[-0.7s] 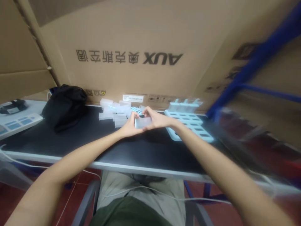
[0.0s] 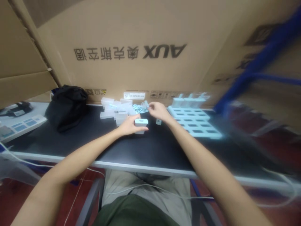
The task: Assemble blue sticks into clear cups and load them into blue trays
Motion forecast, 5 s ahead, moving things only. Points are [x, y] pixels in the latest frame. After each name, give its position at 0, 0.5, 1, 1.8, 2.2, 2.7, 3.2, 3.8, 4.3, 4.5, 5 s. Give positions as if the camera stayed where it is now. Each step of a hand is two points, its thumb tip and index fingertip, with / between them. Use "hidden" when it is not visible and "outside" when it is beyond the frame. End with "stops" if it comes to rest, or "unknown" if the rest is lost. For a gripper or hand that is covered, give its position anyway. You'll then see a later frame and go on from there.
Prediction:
clear plastic cup: [141, 128] [143, 128] [141, 125] [138, 119] [184, 95] [206, 109] [204, 111] [204, 106] stops
blue slotted lid: [141, 122] [144, 123] [142, 119] [138, 114] [184, 88] hidden hidden hidden hidden hidden hidden
blue slotted lid: hidden hidden hidden hidden hidden hidden [142, 122] [141, 122] [142, 121] [143, 121] [150, 128]
blue plastic stick: [147, 107] [147, 111] [147, 111] [177, 92] [190, 84] hidden hidden hidden hidden hidden hidden
left hand: [149, 129]/[139, 123] [148, 134]/[144, 128] [147, 131]/[147, 121] [143, 125]/[144, 119] [147, 125]/[144, 122] [146, 130]/[145, 130] [146, 132]/[145, 133] [144, 133]/[145, 134] [144, 129]/[142, 128] [142, 126]/[139, 124] [145, 130]/[147, 131]
right hand: [146, 109]/[147, 108] [143, 113]/[146, 113] [145, 113]/[145, 114] [134, 121]/[138, 108] [176, 96]/[190, 83] [199, 106]/[209, 102] [195, 109]/[210, 103] [194, 111]/[209, 103] unknown

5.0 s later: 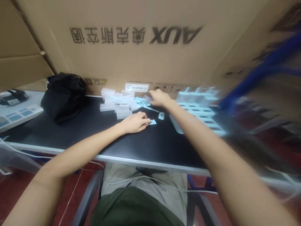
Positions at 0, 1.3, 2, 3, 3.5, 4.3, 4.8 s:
clear plastic cup: [149, 99] [156, 115] [153, 115] [152, 115] [150, 113] [147, 118] [147, 118]
clear plastic cup: hidden hidden hidden hidden hidden [123, 86] [156, 105]
blue slotted lid: [152, 122] [150, 123] [151, 122] [150, 121] [148, 121] [142, 122] [142, 122]
blue plastic stick: hidden hidden hidden hidden hidden [115, 88] [128, 87]
left hand: [147, 125]/[148, 125] [147, 124]/[142, 117] [148, 125]/[142, 116] [126, 97]/[119, 92] [145, 113]/[141, 109] [118, 90]/[117, 89] [134, 80]/[137, 86]
right hand: [150, 102]/[150, 96] [157, 116]/[149, 109] [154, 117]/[145, 110] [152, 118]/[148, 109] [150, 120]/[147, 110] [149, 112]/[150, 96] [151, 110]/[151, 104]

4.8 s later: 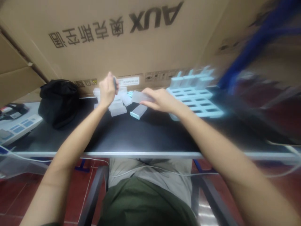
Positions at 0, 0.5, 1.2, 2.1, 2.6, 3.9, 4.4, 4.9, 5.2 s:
clear plastic cup: [139, 111] [141, 110] [147, 113] [140, 105] [142, 101] [141, 101] [140, 101] stops
clear plastic cup: [140, 97] [149, 90] [135, 96] stops
blue slotted lid: [135, 116] [136, 115] [138, 115] [135, 104] [138, 100] [137, 98] [137, 97] [137, 99] [137, 100]
blue plastic stick: [115, 84] [131, 93] [148, 102] hidden hidden hidden hidden hidden hidden
left hand: [118, 76]/[124, 82] [143, 111]/[138, 107] [140, 119]/[142, 112] [143, 112]/[133, 108] [138, 106]/[136, 103] [136, 104]/[138, 99] [133, 102]/[138, 98] [134, 103]/[138, 100] [134, 104]/[137, 102]
right hand: [140, 103]/[141, 97] [150, 98]/[151, 85] [156, 104]/[155, 103] [140, 115]/[135, 106] [140, 106]/[141, 98] [134, 105]/[138, 100] [130, 107]/[133, 102] [131, 108]/[133, 103] [131, 110]/[133, 105]

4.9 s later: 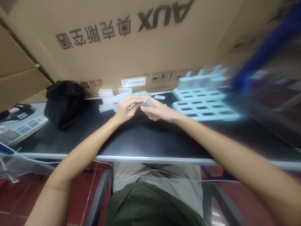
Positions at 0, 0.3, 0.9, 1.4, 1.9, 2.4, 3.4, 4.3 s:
clear plastic cup: [149, 104] [148, 105] [145, 107] [140, 114] [143, 115] [142, 115] [141, 111] [143, 103]
blue slotted lid: [145, 100] [145, 102] [141, 102] [140, 109] [145, 112] [143, 112] [141, 107] [143, 98]
blue plastic stick: hidden hidden hidden [152, 103] hidden hidden [152, 95] [143, 94]
left hand: [141, 105]/[145, 101] [141, 105]/[145, 103] [150, 115]/[148, 96] [148, 111]/[147, 106] [147, 118]/[151, 110] [151, 118]/[150, 111] [147, 113]/[145, 99] [143, 108]/[142, 91]
right hand: [139, 110]/[140, 104] [138, 111]/[140, 106] [138, 116]/[138, 98] [156, 97]/[154, 93] [147, 111]/[145, 111] [146, 118]/[142, 116] [145, 94]/[152, 93] [144, 108]/[144, 90]

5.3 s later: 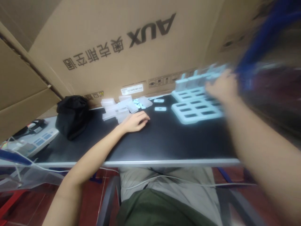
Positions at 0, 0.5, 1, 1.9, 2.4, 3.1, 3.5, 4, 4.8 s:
clear plastic cup: [145, 102] [145, 102] [145, 102] [145, 102] [146, 102] [154, 101] [159, 109] [151, 116] [150, 116]
left hand: [146, 121]/[148, 121] [146, 121]/[148, 123] [146, 122]/[148, 123] [135, 112]/[134, 113] [143, 118]/[149, 110] [149, 126]/[151, 121] [153, 129]/[150, 122] [151, 128]/[150, 116] [151, 127]/[151, 116]
right hand: [204, 84]/[224, 72] [195, 84]/[210, 72] [193, 85]/[203, 77] [164, 94]/[164, 93] [151, 111]/[146, 104] [152, 107]/[152, 99] [156, 111]/[154, 102] [153, 116]/[149, 108] [149, 118]/[151, 115]

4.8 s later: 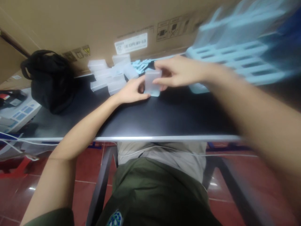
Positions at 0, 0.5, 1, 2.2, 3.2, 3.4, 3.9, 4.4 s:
clear plastic cup: [152, 82] [152, 84] [140, 74] hidden [143, 84] [139, 84] [146, 85] [146, 84]
blue slotted lid: [154, 94] [154, 95] [152, 76] hidden hidden hidden [147, 78] [147, 76]
blue plastic stick: [163, 57] [163, 57] hidden [154, 45] [132, 71] [138, 69] [151, 65] [149, 63]
left hand: [152, 98]/[153, 84] [154, 98]/[153, 85] [151, 84]/[146, 73] unknown
right hand: [151, 85]/[154, 81] [155, 93]/[153, 88] unknown

